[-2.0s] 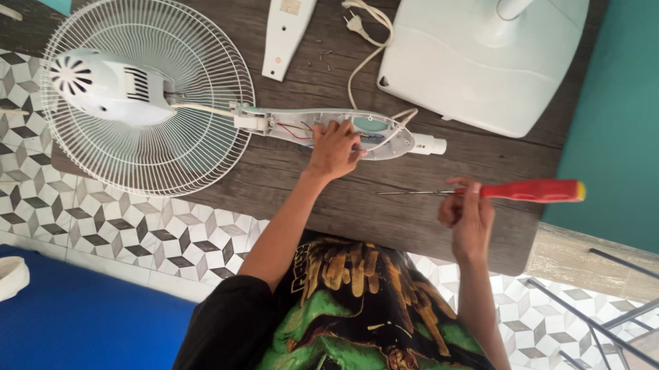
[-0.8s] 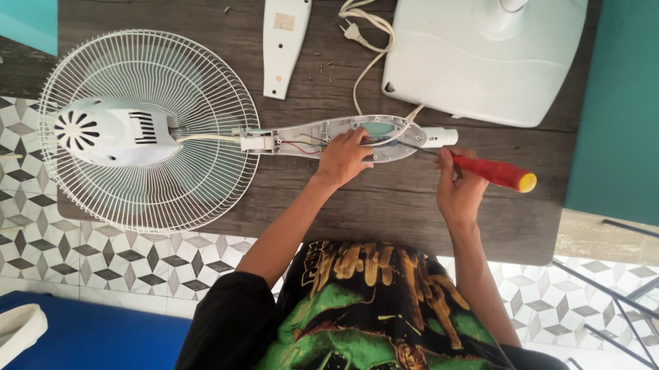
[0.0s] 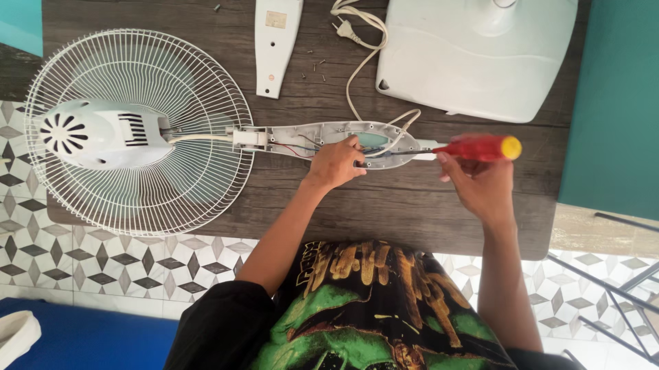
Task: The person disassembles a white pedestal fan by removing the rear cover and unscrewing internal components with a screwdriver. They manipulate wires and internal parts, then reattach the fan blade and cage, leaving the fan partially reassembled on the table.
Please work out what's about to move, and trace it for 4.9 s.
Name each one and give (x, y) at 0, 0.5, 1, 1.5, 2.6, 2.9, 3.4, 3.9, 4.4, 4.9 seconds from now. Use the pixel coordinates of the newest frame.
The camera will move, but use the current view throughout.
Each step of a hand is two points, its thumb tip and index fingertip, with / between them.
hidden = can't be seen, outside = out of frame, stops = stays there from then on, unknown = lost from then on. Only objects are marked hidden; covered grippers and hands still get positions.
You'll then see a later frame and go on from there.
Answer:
red screwdriver with yellow cap: (455, 149) (456, 170) (452, 159) (440, 185) (476, 155) (452, 196) (454, 164) (452, 143) (459, 136) (463, 162)
right hand: (441, 154)/(452, 142) (459, 187)/(444, 166) (450, 165)/(465, 136) (430, 182)/(428, 185) (507, 130)/(502, 143) (457, 216)/(466, 207) (454, 172)/(462, 154) (447, 137)/(464, 133) (465, 137)/(468, 127) (464, 183)/(464, 160)

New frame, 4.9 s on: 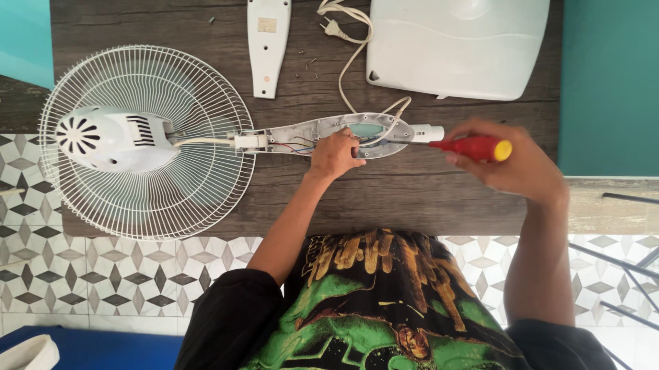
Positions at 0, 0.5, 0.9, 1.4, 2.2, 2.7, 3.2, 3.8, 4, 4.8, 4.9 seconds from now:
red screwdriver with yellow cap: (453, 146) (445, 140) (461, 137) (449, 136) (451, 147) (447, 143) (450, 146) (450, 151) (452, 147) (440, 146) (438, 148)
left hand: (365, 165)/(351, 159) (410, 149)/(410, 121) (465, 161)/(491, 133) (461, 164)/(470, 125) (452, 173)/(481, 140) (456, 167)/(482, 131) (459, 167)/(487, 131) (464, 178)/(488, 141) (461, 169)/(488, 136) (465, 171)/(481, 134) (467, 179)/(481, 135)
right hand: (456, 167)/(454, 144) (435, 150)/(454, 123) (444, 147)/(449, 126) (437, 150)/(461, 125) (437, 154)/(459, 127) (442, 158)/(469, 129) (449, 164)/(475, 131) (441, 155)/(466, 132) (439, 160)/(470, 134) (431, 162)/(462, 134) (432, 152)/(456, 131)

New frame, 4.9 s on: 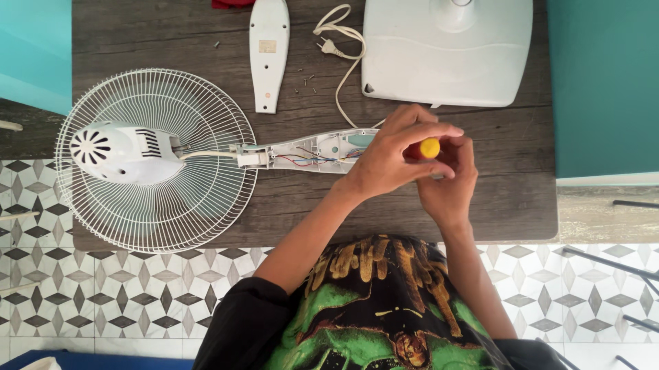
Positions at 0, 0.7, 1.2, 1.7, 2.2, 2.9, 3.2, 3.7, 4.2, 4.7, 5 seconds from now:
red screwdriver with yellow cap: (420, 149) (426, 148) (431, 149) (461, 155) (448, 158) (443, 156) (443, 157) (424, 174) (439, 164) stops
left hand: (449, 178)/(458, 134) (449, 178)/(462, 132) (453, 180)/(471, 134) (393, 149)/(398, 139) (370, 162)/(384, 150) (374, 154)/(384, 144) (374, 154)/(384, 145) (374, 153)/(384, 145) (379, 152)/(384, 147) (384, 154)/(380, 150) (385, 151)/(382, 149)
right hand: (417, 155)/(437, 132) (421, 157)/(432, 133) (420, 161)/(430, 137) (463, 154)/(478, 139) (448, 157)/(461, 141) (441, 155)/(456, 141) (442, 155)/(456, 141) (418, 184)/(422, 165) (439, 173)/(448, 156) stops

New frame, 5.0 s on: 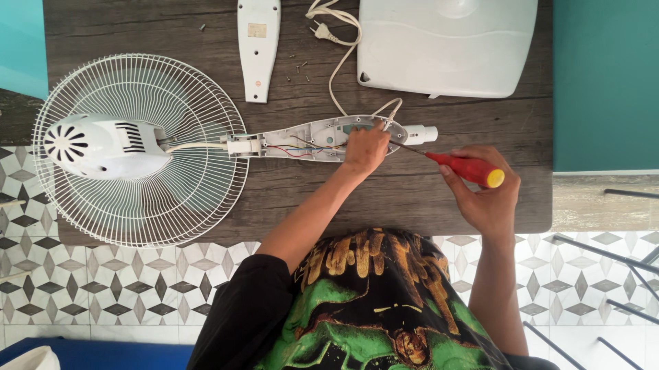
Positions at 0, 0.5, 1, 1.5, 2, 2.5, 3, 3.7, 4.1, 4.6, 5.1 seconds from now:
red screwdriver with yellow cap: (443, 159) (446, 162) (442, 163) (434, 168) (436, 168) (453, 152) (413, 123) (348, 89) (350, 96) (392, 144) (404, 168)
small metal screw: hidden hidden hidden hidden hidden (357, 133) (327, 116) (290, 81) stops
left hand: (383, 146)/(380, 143) (381, 145)/(381, 142) (383, 142)/(382, 135) (381, 151)/(382, 140) (380, 154)/(376, 149) (347, 132)/(352, 128) (308, 115)/(313, 107) (268, 76)/(269, 72) (252, 65)/(255, 58) (296, 152)/(298, 143) (327, 160)/(328, 151)
right hand: (443, 169)/(455, 155) (444, 170)/(456, 155) (440, 172)/(453, 158) (429, 176)/(440, 161) (436, 176)/(448, 161) (478, 153)/(488, 145) (445, 117)/(448, 111) (366, 91)/(374, 84) (365, 97)/(373, 90) (411, 140)/(414, 136) (413, 167)/(428, 161)

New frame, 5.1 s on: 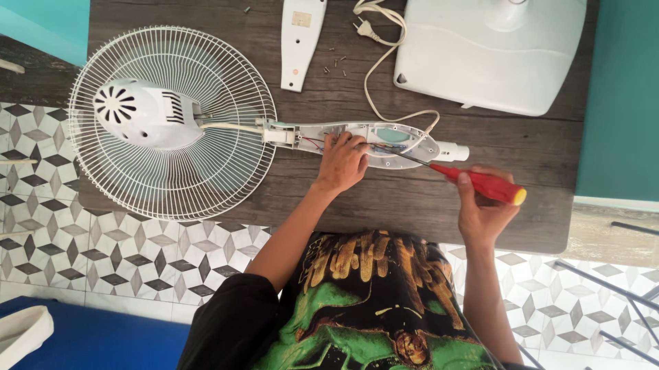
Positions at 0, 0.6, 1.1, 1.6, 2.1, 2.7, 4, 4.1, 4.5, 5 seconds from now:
red screwdriver with yellow cap: (453, 175) (435, 184) (430, 159) (421, 168) (435, 170) (428, 192) (440, 144) (443, 144) stops
right hand: (463, 175)/(478, 171) (436, 201)/(439, 184) (421, 173)/(422, 158) (411, 181)/(408, 166) (417, 176)/(417, 166) (430, 212)/(412, 192) (415, 143)/(416, 141) (419, 138)/(420, 141) (422, 143)/(425, 148) (436, 128)/(436, 142)

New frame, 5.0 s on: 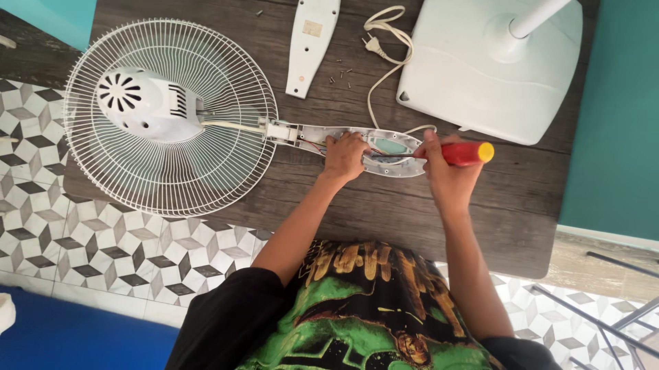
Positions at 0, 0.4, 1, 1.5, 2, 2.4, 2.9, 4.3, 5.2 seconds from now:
red screwdriver with yellow cap: (437, 154) (409, 166) (409, 166) (422, 153) (412, 165) (406, 162) (402, 159) (408, 136) (402, 146)
right hand: (427, 140)/(426, 153) (401, 187)/(402, 167) (400, 172)/(412, 154) (407, 158)/(416, 144) (415, 181)/(407, 157) (408, 177)/(400, 155) (404, 176)/(396, 154) (414, 145)/(415, 115) (410, 154)/(418, 115)

